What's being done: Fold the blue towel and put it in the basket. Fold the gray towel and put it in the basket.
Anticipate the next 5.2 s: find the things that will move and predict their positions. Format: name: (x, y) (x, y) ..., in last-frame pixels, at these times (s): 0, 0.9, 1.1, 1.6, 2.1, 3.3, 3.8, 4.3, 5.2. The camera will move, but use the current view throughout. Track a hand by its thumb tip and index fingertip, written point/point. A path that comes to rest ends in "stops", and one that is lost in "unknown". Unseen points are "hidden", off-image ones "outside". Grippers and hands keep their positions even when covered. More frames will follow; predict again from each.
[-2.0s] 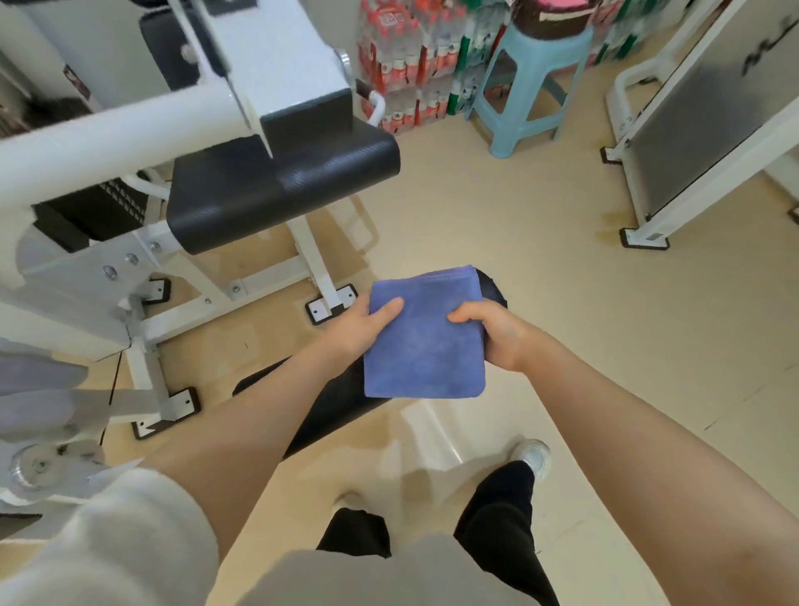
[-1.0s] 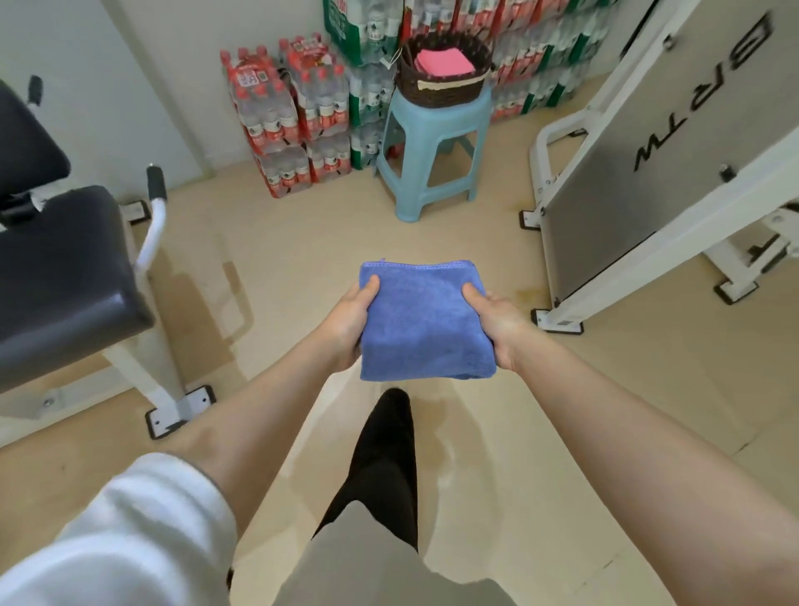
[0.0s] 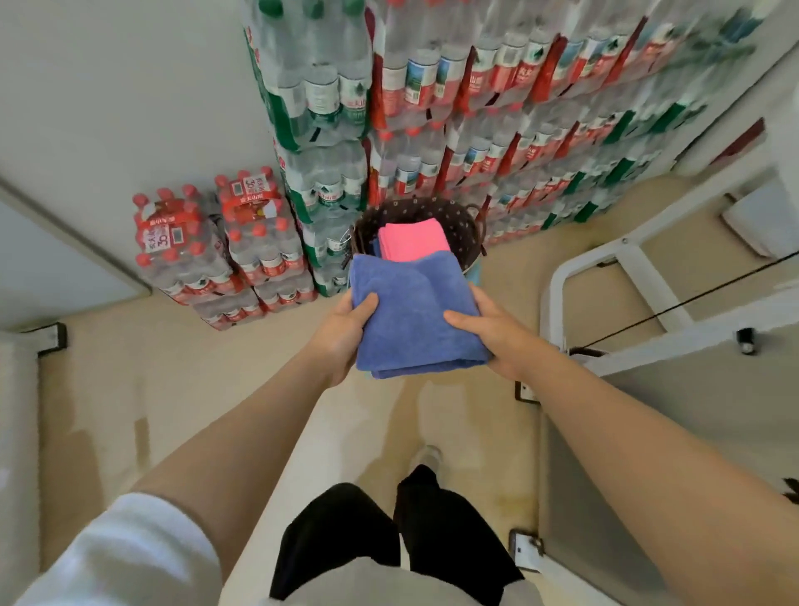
blue towel: (416, 312) (417, 241) stops
left hand: (380, 290)/(381, 276) (398, 241)/(395, 240) (414, 247)/(399, 242) (413, 261)/(400, 228) (344, 293)/(338, 275) unknown
right hand: (439, 311)/(441, 280) (441, 226)/(448, 228) (413, 250)/(416, 228) (436, 263)/(442, 232) (407, 276)/(401, 280) outside unknown

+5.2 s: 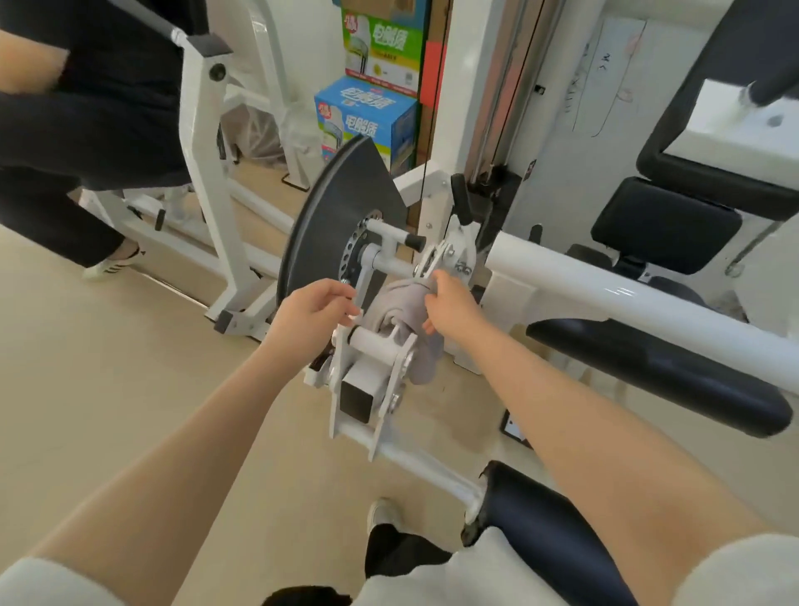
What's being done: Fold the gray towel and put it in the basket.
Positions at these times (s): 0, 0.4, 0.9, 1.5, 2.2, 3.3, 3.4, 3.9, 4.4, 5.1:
gray towel: (404, 315) (392, 311) (438, 426) outside outside (736, 537) (730, 533) (739, 516) outside outside
left hand: (341, 301)/(358, 294) (331, 264)/(347, 260) (404, 408)/(401, 391) outside outside outside/(790, 516) (787, 479)/(761, 484) (768, 455)/(726, 412) outside outside
right hand: (433, 294)/(430, 277) (398, 286)/(396, 291) (474, 401)/(447, 400) outside outside outside outside outside outside outside

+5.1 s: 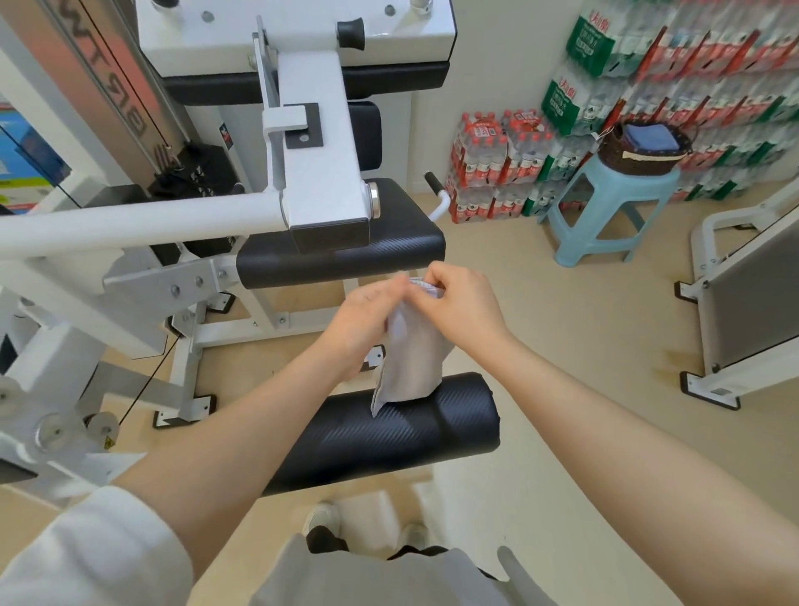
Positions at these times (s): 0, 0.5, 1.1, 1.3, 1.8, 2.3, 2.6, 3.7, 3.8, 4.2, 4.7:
gray towel: (409, 350) (386, 339) (321, 342) (313, 337) (327, 342) (338, 307) (350, 332) (354, 432) (355, 427) (353, 430) (363, 435)
left hand: (406, 274)/(428, 287) (355, 263)/(374, 274) (265, 242)/(282, 248) (258, 261)/(271, 269) (236, 280)/(254, 290) (231, 272)/(243, 269) (248, 293)/(262, 290) (265, 411)/(269, 411) (269, 401)/(273, 400) (278, 393)/(281, 397) (292, 385)/(300, 391)
right hand: (405, 281)/(430, 300) (405, 341)/(423, 338) (392, 359)/(424, 362) (430, 318)/(412, 306) (449, 308)/(444, 303) (433, 284)/(436, 268) (459, 305)/(454, 303) (432, 392)/(419, 389) (424, 376)/(413, 380) (363, 379)/(358, 359) (332, 416)/(307, 416)

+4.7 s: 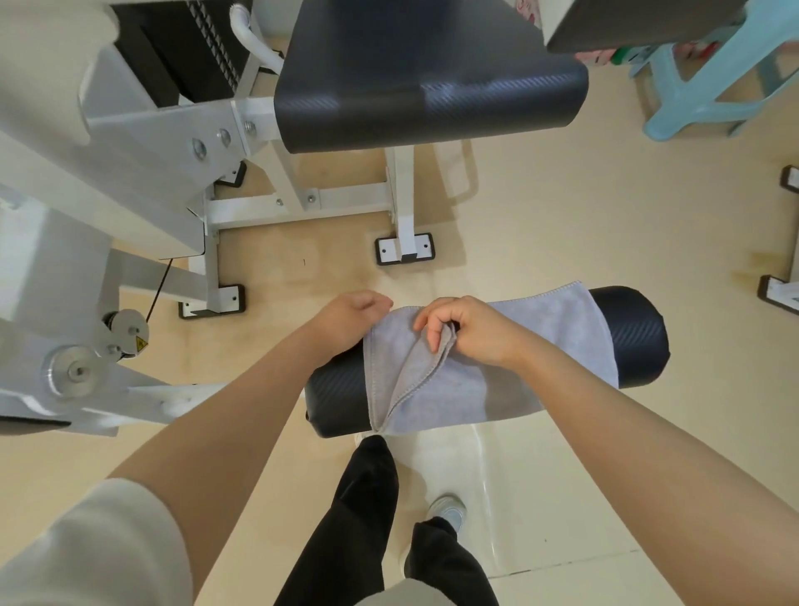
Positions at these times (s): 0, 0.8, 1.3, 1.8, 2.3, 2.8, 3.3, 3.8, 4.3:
gray towel: (487, 369) (487, 366) (480, 361) (474, 355) (481, 355) (481, 355) (489, 357) (474, 370) (431, 361)
left hand: (390, 301)/(397, 308) (381, 328)/(370, 304) (406, 314)/(397, 329) (385, 303)/(376, 313) (468, 357)/(445, 305) (442, 400)/(410, 337) (498, 404)/(506, 325) (507, 416)/(497, 319) (401, 340)/(403, 333)
right hand: (450, 346)/(429, 351) (408, 325)/(405, 318) (492, 299)/(494, 280) (597, 293)/(591, 300) (462, 339)/(460, 298) (559, 339)/(587, 304) (580, 355)/(579, 351) (496, 387)/(480, 344) (431, 367)/(419, 314)

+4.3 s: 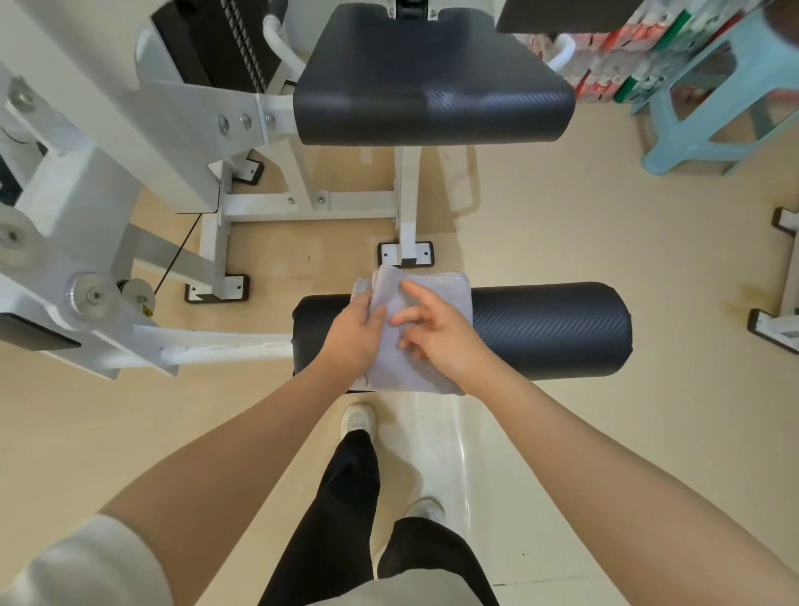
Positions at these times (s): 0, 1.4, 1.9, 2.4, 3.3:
gray towel: (412, 332) (516, 313) (798, 300) outside outside
left hand: (384, 303)/(387, 301) (493, 257)/(488, 270) outside outside outside
right hand: (408, 327)/(402, 281) (563, 307)/(531, 290) outside outside outside

